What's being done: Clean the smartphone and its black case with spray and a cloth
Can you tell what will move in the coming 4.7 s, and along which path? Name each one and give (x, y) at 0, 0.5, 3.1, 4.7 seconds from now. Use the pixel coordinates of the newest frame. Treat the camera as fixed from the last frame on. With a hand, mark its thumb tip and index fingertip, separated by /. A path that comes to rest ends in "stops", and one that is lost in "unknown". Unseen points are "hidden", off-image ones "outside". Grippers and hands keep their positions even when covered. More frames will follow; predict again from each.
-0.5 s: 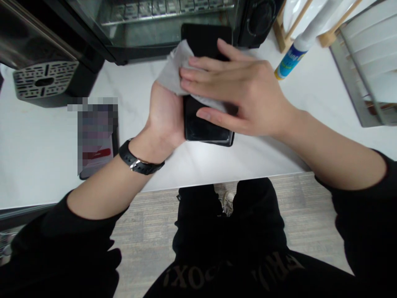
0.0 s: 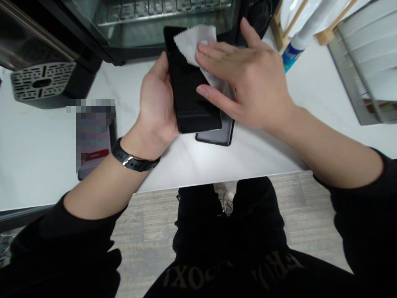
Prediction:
black smartphone: (192, 79) (183, 73) (182, 67) (203, 87)
light grey cleaning cloth: (200, 50) (177, 111) (178, 116) (180, 80)
left hand: (175, 52)/(205, 31) (163, 51)/(185, 43) (150, 40)/(202, 46) (171, 50)/(198, 63)
right hand: (199, 93)/(187, 72) (197, 128)/(180, 121) (197, 133)/(178, 128) (194, 116)/(176, 101)

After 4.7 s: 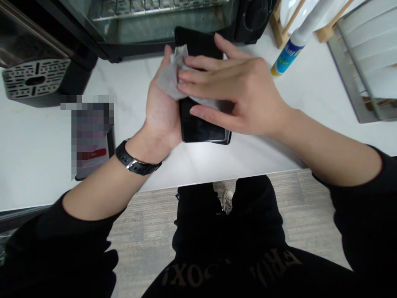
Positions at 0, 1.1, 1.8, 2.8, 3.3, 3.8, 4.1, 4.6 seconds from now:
black smartphone: (202, 84) (174, 65) (181, 79) (205, 94) (202, 91) (200, 87) (198, 85) (176, 65)
light grey cleaning cloth: (177, 77) (173, 108) (165, 99) (198, 53) (180, 93) (182, 110) (195, 61) (178, 97)
left hand: (168, 46)/(196, 59) (143, 42)/(183, 38) (152, 51)/(182, 45) (179, 53)/(208, 33) unknown
right hand: (193, 115)/(174, 99) (194, 125)/(177, 119) (193, 145)/(163, 118) (193, 111)/(180, 42) (196, 143)/(163, 89) (194, 153)/(160, 103) (188, 120)/(172, 53) (190, 130)/(167, 102)

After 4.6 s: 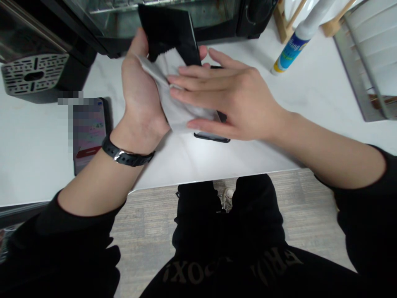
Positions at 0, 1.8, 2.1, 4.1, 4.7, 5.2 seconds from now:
black smartphone: (176, 60) (197, 78) hidden (180, 69) (184, 84) (200, 111)
light grey cleaning cloth: (177, 93) (193, 61) (182, 85) (243, 12) (244, 41) (239, 67)
black phone case: (215, 108) (215, 108) (215, 108) (215, 108) (215, 108) (215, 120)
left hand: (150, 29)/(191, 25) (163, 36)/(203, 27) unknown
right hand: (189, 127)/(166, 98) (200, 90)/(199, 29) (190, 124)/(166, 70) (245, 26)/(218, 13) outside/(255, 55) (231, 63)/(224, 72)

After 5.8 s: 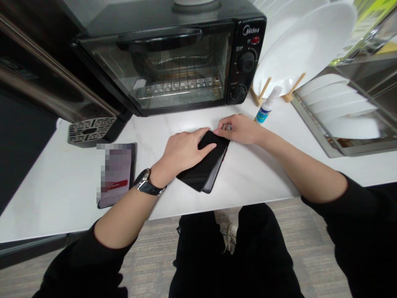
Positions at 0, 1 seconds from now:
black smartphone: (203, 161) (212, 165)
black phone case: (214, 168) (222, 169)
left hand: (215, 145)/(211, 131) (220, 192)/(218, 149)

